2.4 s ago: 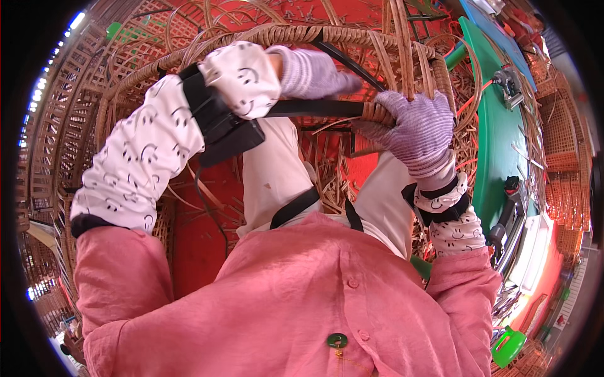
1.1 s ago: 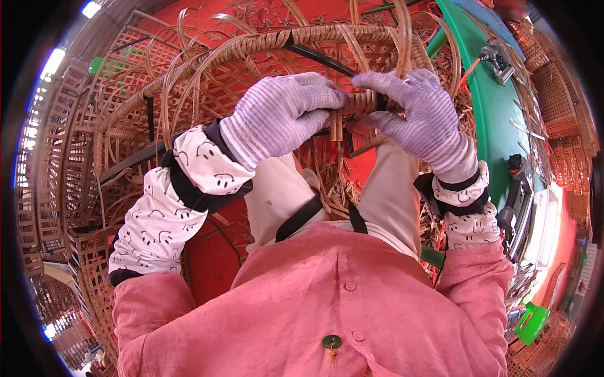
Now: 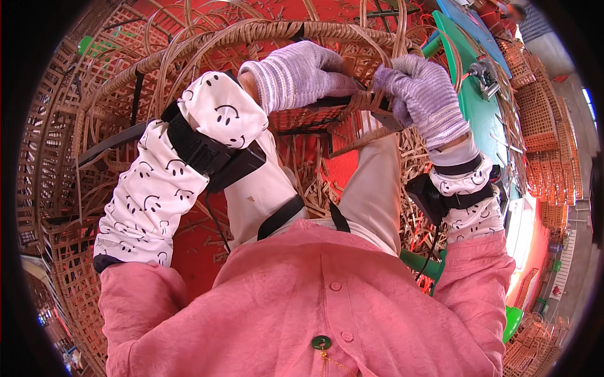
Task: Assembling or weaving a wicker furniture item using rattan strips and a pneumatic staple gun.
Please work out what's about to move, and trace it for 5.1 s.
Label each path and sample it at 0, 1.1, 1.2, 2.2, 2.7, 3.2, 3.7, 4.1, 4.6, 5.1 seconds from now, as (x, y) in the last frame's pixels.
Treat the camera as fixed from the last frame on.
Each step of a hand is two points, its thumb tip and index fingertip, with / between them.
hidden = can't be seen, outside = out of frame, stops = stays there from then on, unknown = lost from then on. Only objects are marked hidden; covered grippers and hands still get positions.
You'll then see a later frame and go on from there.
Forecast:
woven wicker furniture frame: (245, 90) (262, 85) (264, 85) (319, 74) (284, 91) (258, 102) (240, 98) (236, 101) (240, 99) (296, 86)
grey pneumatic staple gun: (501, 193) (501, 193) (501, 193) (501, 193) (496, 195) (458, 152) (221, 109) (254, 125) (392, 141) (502, 199)
brown rattan strip: (363, 96) (370, 112) (372, 112) (329, 109) (368, 143) (367, 145) (370, 137) (363, 141) (354, 147) (374, 132)
left hand: (347, 89)/(340, 81) (349, 129)/(363, 107) (347, 128)/(365, 106) (320, 122)/(342, 102) (348, 152)/(387, 133) (349, 154)/(398, 140) (351, 154)/(397, 133) (348, 165)/(381, 150) (335, 175)/(382, 141) (371, 141)/(378, 122)
right hand: (373, 71)/(380, 83) (361, 78)/(371, 87) (360, 78)/(371, 86) (501, 246)/(503, 252) (489, 202)/(496, 196) (505, 240)/(513, 206) (469, 243)/(462, 200) (467, 238)/(457, 197) (470, 224)/(464, 200) (491, 207)/(495, 202)

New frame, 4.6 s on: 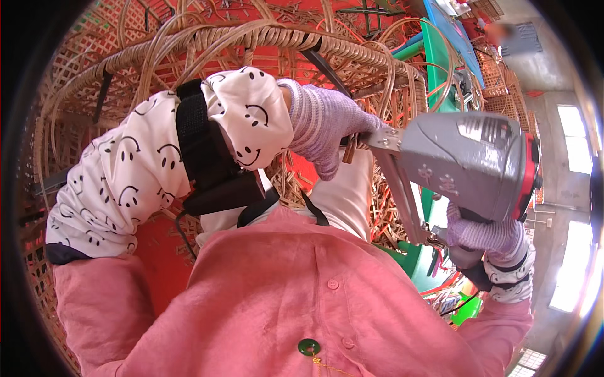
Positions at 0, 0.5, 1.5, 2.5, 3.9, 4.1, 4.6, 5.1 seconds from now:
woven wicker furniture frame: (231, 80) (310, 76) (355, 76) (233, 63) (276, 43) (288, 39) (299, 35) (279, 44)
grey pneumatic staple gun: (455, 174) (471, 200) (464, 182) stops
pink-handled snips: (437, 265) (437, 265) (444, 256) (401, 118) (304, 115) (314, 108) (343, 150) (463, 230)
brown rattan strip: (351, 146) (376, 134) (343, 109) (351, 110) (329, 80) (333, 86) (362, 86) hidden
left hand: (331, 173)/(376, 142) (377, 145)/(377, 124) (366, 93)/(343, 93) (356, 94)/(374, 98) (373, 63)/(367, 75) (372, 61)/(366, 75) (363, 87)/(368, 78) (362, 100)/(366, 67)
right hand: (456, 226)/(450, 205) (457, 205)/(460, 200) (433, 263)/(447, 250) (391, 147)/(408, 115) (291, 135)/(282, 108) (299, 143)/(286, 108) (332, 160)/(327, 143) (448, 233)/(456, 233)

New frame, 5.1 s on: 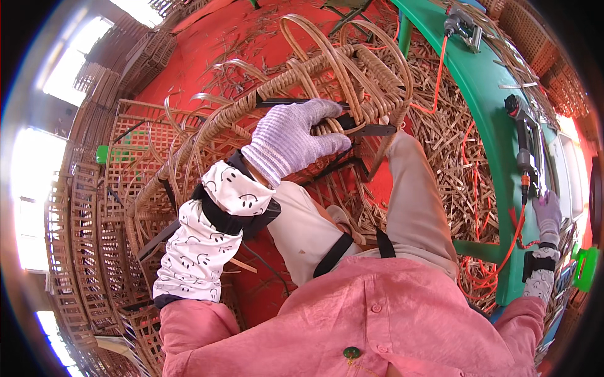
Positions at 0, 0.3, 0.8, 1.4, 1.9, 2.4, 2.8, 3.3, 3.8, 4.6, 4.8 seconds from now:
woven wicker furniture frame: (255, 151) (255, 153) (263, 162) (315, 136) (297, 135) (259, 160) (260, 157) (263, 155) (264, 147) (265, 147) (269, 150)
pink-handled snips: (542, 196) (543, 209) stops
pointed metal blade tool: hidden hidden hidden hidden hidden (530, 174) (377, 170) (381, 164) (375, 167) (372, 161) (373, 170)
left hand: (345, 145)/(335, 110) (350, 141)/(339, 111) (366, 164)/(354, 128) (342, 133)/(327, 123) (343, 138)/(329, 125) (352, 146)/(339, 120) (354, 151)/(343, 121) (354, 148)/(343, 120) (354, 149)/(341, 120) (353, 148)/(342, 120) (356, 152)/(346, 121)
right hand: (538, 200)/(547, 195) (541, 199)/(552, 192) (397, 160)/(394, 131) (531, 182)/(537, 175) (548, 217)/(552, 222) (527, 182)/(524, 174) (388, 191)/(386, 188) (388, 186)/(385, 186) (385, 185)/(381, 185) (378, 176)/(377, 178) (374, 184)/(367, 191)

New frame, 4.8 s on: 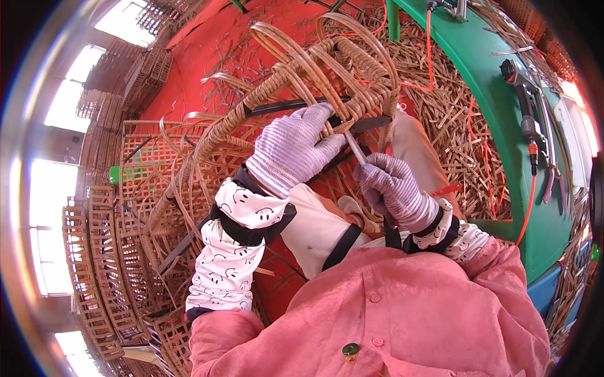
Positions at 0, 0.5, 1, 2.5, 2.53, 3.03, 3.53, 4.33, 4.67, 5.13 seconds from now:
woven wicker furniture frame: (253, 151) (249, 150) (250, 147) (256, 146) (255, 147) (252, 144) (250, 141) (242, 157) (242, 165) (242, 180)
pointed metal blade tool: (360, 156) (358, 157) (364, 145) (371, 126) (367, 128) (355, 109) (344, 105) (558, 141) hidden hidden
left hand: (338, 139)/(324, 111) (333, 134)/(317, 110) (336, 130)/(316, 118) (336, 115)/(315, 112) (334, 114)/(316, 112) (321, 114)/(300, 105) (318, 102)/(296, 102) (324, 141)/(318, 105) (328, 127)/(332, 112) (329, 135)/(329, 128)
right hand: (362, 169)/(357, 178) (371, 166)/(373, 187) (368, 160)/(366, 172) (377, 145)/(377, 150) (376, 149)/(376, 153) (368, 119)/(374, 115) (352, 122)/(355, 122) (551, 157)/(558, 152) (413, 152)/(398, 131) (364, 157)/(336, 147)

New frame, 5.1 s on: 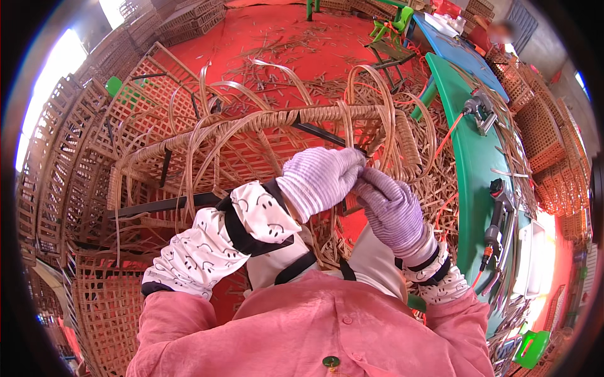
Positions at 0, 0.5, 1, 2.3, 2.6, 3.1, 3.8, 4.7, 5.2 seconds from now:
woven wicker furniture frame: (260, 165) (277, 159) (231, 158) (185, 275) (187, 270) hidden hidden (170, 282) (166, 259)
left hand: (353, 171)/(354, 165) (352, 192)/(351, 167) (125, 177)/(113, 162) unknown
right hand: (369, 201)/(355, 184) (409, 182)/(411, 174) (321, 197)/(317, 175) (339, 226)/(343, 222) (320, 225)/(317, 215) (343, 222)/(337, 214) (357, 221)/(357, 220) (307, 224)/(307, 222) (352, 187)/(351, 174)

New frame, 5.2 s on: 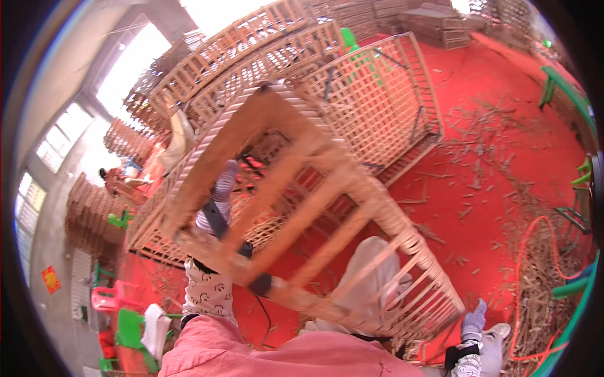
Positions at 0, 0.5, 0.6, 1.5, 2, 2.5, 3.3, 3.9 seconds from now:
woven wicker furniture frame: (297, 217) (462, 247) (466, 261) (432, 314) (435, 280) (448, 272) (446, 267) (452, 250)
long brown rattan strip: hidden (524, 286) (524, 286) (524, 286) (524, 286) (466, 344) (452, 360) (469, 346)
right hand: (471, 312)/(480, 302) (509, 347)/(519, 338) (509, 364)/(520, 351) (517, 356)/(527, 345) (517, 353)/(540, 343) (541, 328)/(559, 323) (445, 360)/(441, 361) (449, 360)/(439, 354)

